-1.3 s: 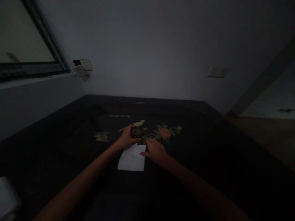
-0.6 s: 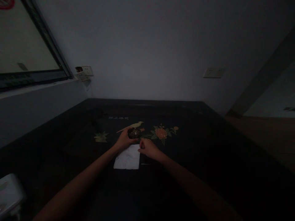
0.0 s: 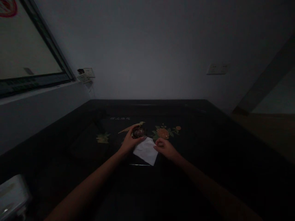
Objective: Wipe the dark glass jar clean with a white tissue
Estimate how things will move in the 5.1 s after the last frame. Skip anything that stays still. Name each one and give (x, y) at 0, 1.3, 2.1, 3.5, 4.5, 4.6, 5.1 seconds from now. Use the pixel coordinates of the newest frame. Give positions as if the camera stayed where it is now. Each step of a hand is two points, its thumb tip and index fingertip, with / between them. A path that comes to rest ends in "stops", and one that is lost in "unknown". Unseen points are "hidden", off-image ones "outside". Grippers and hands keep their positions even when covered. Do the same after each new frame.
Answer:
dark glass jar: (138, 133) (152, 140) (151, 140) stops
white tissue: (147, 151) (162, 139) (160, 143) (159, 145) (160, 148) stops
left hand: (144, 137)/(139, 126) (155, 147)/(149, 131) (154, 145)/(149, 132) (150, 142)/(152, 135) (151, 144)/(151, 134) (151, 144)/(150, 133) (150, 142)/(152, 135)
right hand: (153, 147)/(155, 146) (165, 140)/(159, 139) (164, 165)/(155, 145) (162, 147)/(155, 145) (161, 151)/(150, 145) (160, 154)/(149, 144) (160, 152)/(149, 146)

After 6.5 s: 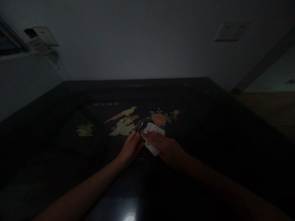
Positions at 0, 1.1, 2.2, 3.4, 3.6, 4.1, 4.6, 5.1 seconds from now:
dark glass jar: (144, 128) (147, 130) (149, 130) (148, 131) (149, 132) (146, 133) stops
left hand: (141, 132)/(144, 128) (144, 136)/(147, 130) (144, 136)/(149, 127) (141, 127)/(151, 128) (141, 128)/(152, 127) (140, 127)/(148, 126) (140, 128)/(149, 124) (140, 127)/(147, 122)
right hand: (156, 147)/(142, 137) (150, 153)/(141, 138) (150, 150)/(140, 136) (150, 151)/(140, 140) (147, 150)/(138, 141) (156, 145)/(149, 138) (149, 153)/(140, 139) (154, 150)/(143, 140)

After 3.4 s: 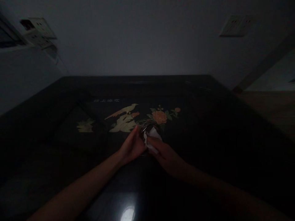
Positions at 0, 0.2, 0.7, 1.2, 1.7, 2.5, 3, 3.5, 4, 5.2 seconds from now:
left hand: (142, 125)/(151, 126) (141, 126)/(152, 124) (140, 125)/(148, 124) (140, 125)/(149, 121) stops
right hand: (150, 149)/(140, 138) (147, 148)/(138, 139) (156, 143)/(149, 136) (149, 151)/(140, 137) (153, 147)/(143, 137) (146, 156)/(142, 136) (154, 146)/(144, 138) (156, 143)/(147, 136) (142, 155)/(140, 140) (146, 156)/(141, 134)

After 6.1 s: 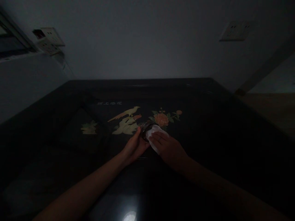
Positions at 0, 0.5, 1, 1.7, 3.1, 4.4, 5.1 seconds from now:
white tissue: (156, 137) (150, 143) (156, 136) (157, 133) (155, 142) (157, 139) (150, 145)
left hand: (142, 126)/(151, 126) (142, 126)/(150, 121) (141, 126)/(150, 125) (156, 145)/(153, 135) (145, 133)/(152, 129) (145, 130)/(151, 127) (146, 131)/(149, 128)
right hand: (156, 146)/(148, 139) (148, 153)/(143, 137) (155, 144)/(148, 139) (161, 142)/(147, 136) (156, 147)/(146, 138) (156, 146)/(148, 138) (149, 158)/(145, 137)

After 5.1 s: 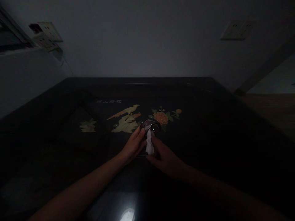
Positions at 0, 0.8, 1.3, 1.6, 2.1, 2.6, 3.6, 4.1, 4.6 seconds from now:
white tissue: (150, 142) (155, 139) (149, 144) (152, 140) (156, 136) (149, 144) (152, 140) (153, 139) (157, 137)
right hand: (148, 156)/(144, 135) (156, 146)/(147, 137) (146, 164)/(142, 133) (153, 149)/(145, 137) (156, 143)/(147, 136) (145, 165)/(143, 134) (147, 160)/(143, 135) (152, 153)/(144, 136) (159, 142)/(148, 136)

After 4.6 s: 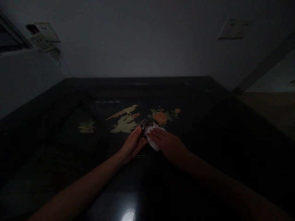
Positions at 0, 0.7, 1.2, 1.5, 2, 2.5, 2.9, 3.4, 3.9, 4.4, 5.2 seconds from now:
white tissue: (155, 136) (151, 140) (156, 135) (153, 139) (150, 139) (156, 134) (152, 139) (151, 139) (155, 135) (150, 139) (152, 135)
right hand: (158, 141)/(146, 136) (152, 144)/(141, 137) (156, 140)/(147, 135) (155, 145)/(143, 137) (151, 146)/(141, 136) (156, 139)/(147, 133) (156, 145)/(144, 136) (153, 145)/(143, 136) (156, 141)/(146, 134) (148, 150)/(143, 134) (156, 141)/(144, 135)

